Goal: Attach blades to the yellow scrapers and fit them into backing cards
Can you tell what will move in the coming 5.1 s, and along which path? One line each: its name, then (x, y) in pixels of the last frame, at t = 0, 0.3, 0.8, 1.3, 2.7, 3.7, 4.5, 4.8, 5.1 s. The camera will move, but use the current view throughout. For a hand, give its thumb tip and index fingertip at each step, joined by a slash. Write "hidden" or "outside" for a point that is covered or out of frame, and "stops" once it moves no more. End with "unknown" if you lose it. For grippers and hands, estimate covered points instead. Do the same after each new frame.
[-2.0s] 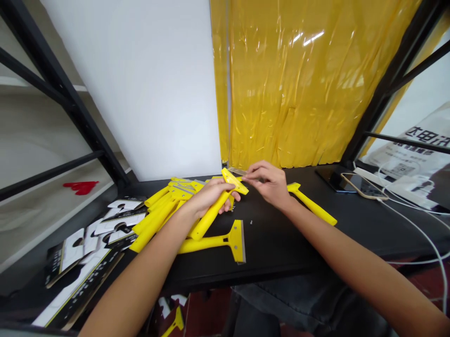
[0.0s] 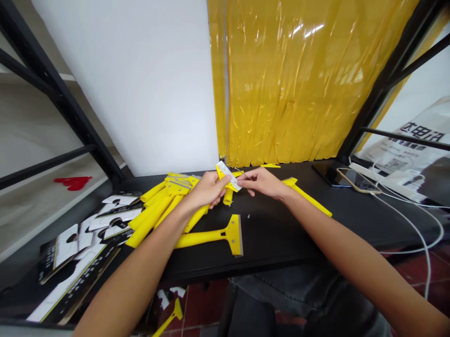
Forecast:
small screwdriver: (245, 175) (245, 175) (252, 174) (270, 165) (246, 170) (247, 170) (245, 173) stops
metal scraper blade: (229, 175) (229, 175) (219, 168) (221, 170) (230, 180) (233, 178) (233, 180) stops
yellow blade clamp plate: (271, 166) (271, 166) (271, 166) (268, 167) (226, 174) (233, 180) (237, 184) stops
left hand: (234, 177)/(224, 190) (234, 177)/(224, 190) (225, 170)/(217, 181) (224, 171)/(216, 184) (232, 179)/(224, 193) (228, 179)/(224, 190) (237, 184)/(228, 195) stops
right hand: (237, 185)/(235, 188) (236, 186)/(235, 189) (254, 177)/(251, 178) (270, 169)/(269, 167) (235, 175)/(231, 174) (232, 180)/(237, 183) (231, 182)/(240, 188) (231, 185)/(242, 189) (230, 186)/(242, 190)

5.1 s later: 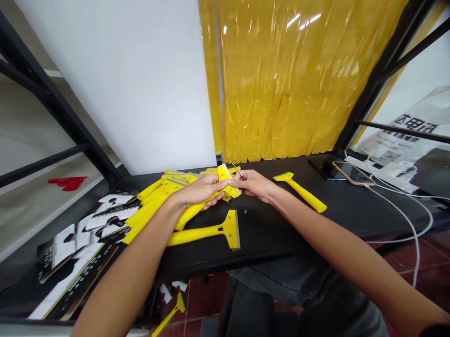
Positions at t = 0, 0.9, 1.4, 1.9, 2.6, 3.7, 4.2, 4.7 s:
yellow scraper: (202, 198) (202, 200) (198, 196) (201, 199) (206, 202) (204, 196) (207, 193) (210, 193)
small screwdriver: (238, 170) (238, 168) (239, 185) (239, 187) (237, 165) (234, 172) (240, 168) (241, 166)
metal scraper blade: (230, 177) (231, 179) (222, 169) (227, 176) (231, 178) (230, 176) (234, 174) (236, 174)
yellow blade clamp plate: (228, 182) (227, 182) (219, 173) (223, 179) (228, 181) (227, 179) (230, 177) (233, 178)
left hand: (232, 183)/(224, 192) (231, 185)/(220, 195) (223, 178)/(215, 184) (226, 183)/(218, 190) (233, 184)/(225, 198) (231, 182)/(223, 173) (231, 178)/(229, 170) (226, 184)/(229, 171)
right hand: (225, 182)/(237, 185) (230, 171)/(233, 180) (241, 191)/(234, 193) (239, 194)/(239, 195) (227, 175)/(228, 175) (225, 177)/(232, 184) (227, 175)/(235, 179) (229, 173)/(241, 178)

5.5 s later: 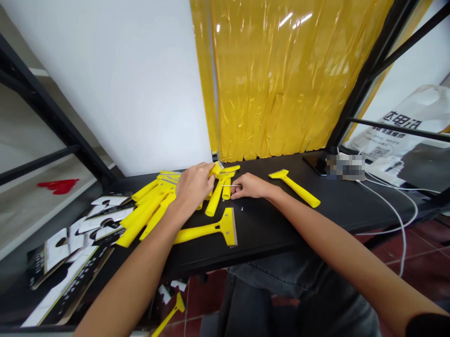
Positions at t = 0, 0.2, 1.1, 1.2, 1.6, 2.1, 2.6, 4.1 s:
yellow scraper: (194, 190) (193, 187) (212, 196) (212, 197) (210, 197) (211, 196) (210, 197) (202, 186)
small screwdriver: (234, 186) (234, 188) (240, 161) (241, 161) (241, 160) (240, 159) (238, 160) (230, 165)
metal scraper blade: (220, 166) (218, 162) (217, 162) (217, 163) (216, 161) (216, 162) (217, 162) (207, 155)
yellow blade clamp plate: (216, 170) (214, 166) (216, 168) (216, 168) (214, 167) (215, 167) (216, 168) (207, 160)
left hand: (210, 174)/(215, 166) (209, 172)/(215, 162) (231, 174)/(231, 179) (231, 174)/(230, 181) (231, 174)/(230, 180) (231, 175)/(230, 180) (231, 175)/(229, 181) (215, 165)/(215, 173)
right hand: (233, 198)/(234, 196) (236, 194)/(236, 196) (229, 174)/(230, 171) (229, 174)/(230, 171) (229, 171)/(230, 170) (228, 170)/(230, 170) (226, 171)/(231, 170) (232, 170)/(224, 167)

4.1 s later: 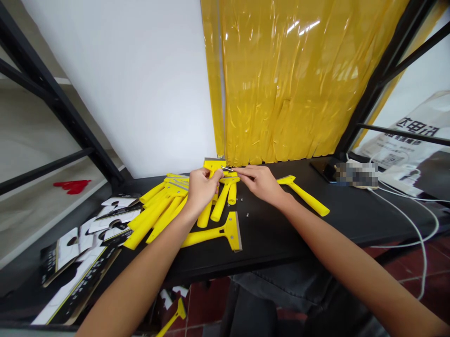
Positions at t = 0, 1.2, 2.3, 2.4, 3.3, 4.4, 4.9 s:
left hand: (223, 170)/(222, 177) (216, 165)/(213, 175) (213, 165)/(211, 168) (214, 166)/(212, 169) (215, 167)/(207, 180) (215, 166)/(215, 167) (216, 167)/(215, 174)
right hand: (240, 175)/(231, 171) (239, 171)/(238, 161) (238, 172)/(237, 174) (240, 170)/(238, 178) (242, 168)/(242, 178) (239, 174)/(239, 174) (241, 168)/(244, 182)

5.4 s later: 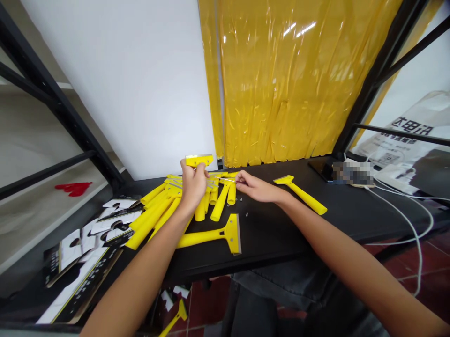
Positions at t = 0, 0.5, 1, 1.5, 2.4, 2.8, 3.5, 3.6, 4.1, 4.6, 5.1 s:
yellow scraper: (205, 188) (205, 187) (208, 183) (224, 188) (208, 186) (210, 185) (203, 172) (204, 174) (216, 190) (221, 201) (221, 202)
small screwdriver: (233, 181) (238, 196) (240, 183) (247, 168) (240, 172) (243, 170) (243, 195) (243, 194) (259, 162) (244, 167) (246, 164)
metal scraper blade: (210, 158) (211, 155) (215, 153) (237, 164) (237, 167) (236, 168) (219, 150) (220, 151) (230, 159) (235, 171) (232, 169)
yellow blade clamp plate: (210, 163) (210, 161) (215, 158) (233, 166) (233, 169) (232, 170) (216, 155) (217, 155) (229, 165) (232, 174) (233, 176)
right hand: (235, 187)/(237, 186) (237, 199)/(235, 200) (242, 190)/(243, 192) (236, 178)/(239, 178) (232, 183)/(237, 184) (232, 181)/(239, 177) (242, 198)/(241, 198) (242, 199)/(241, 198) (248, 169)/(249, 171) (236, 176)/(236, 177) (235, 177)/(238, 175)

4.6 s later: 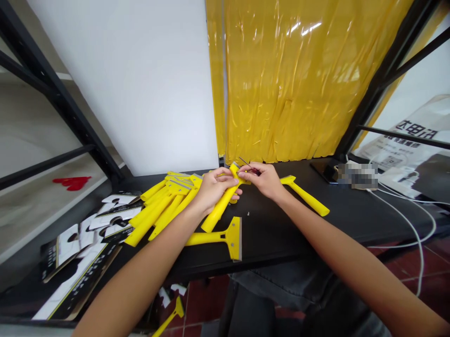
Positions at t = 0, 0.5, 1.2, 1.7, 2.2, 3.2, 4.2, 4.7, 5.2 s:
yellow scraper: (224, 199) (224, 200) (218, 191) (216, 191) (213, 191) (210, 185) (209, 185) (211, 185) (212, 180)
small screwdriver: (248, 165) (250, 162) (241, 167) (243, 169) (244, 165) (240, 165) (238, 168) stops
yellow blade clamp plate: (236, 172) (237, 174) (230, 169) (228, 169) (224, 168) (219, 162) stops
left hand: (242, 182)/(234, 176) (243, 182)/(235, 178) (228, 173)/(221, 169) (227, 172)/(219, 170) (226, 172)/(219, 170) (221, 167)/(218, 165) (218, 168)/(218, 162) (219, 170)/(221, 163) (221, 168)/(222, 160)
right hand: (239, 174)/(240, 175) (239, 175)/(242, 174) (245, 171)/(239, 170) (245, 172)/(238, 172) (250, 166)/(246, 161) (247, 168)/(248, 168) (244, 170)/(242, 175) (245, 170)/(244, 177) (244, 168)/(248, 182)

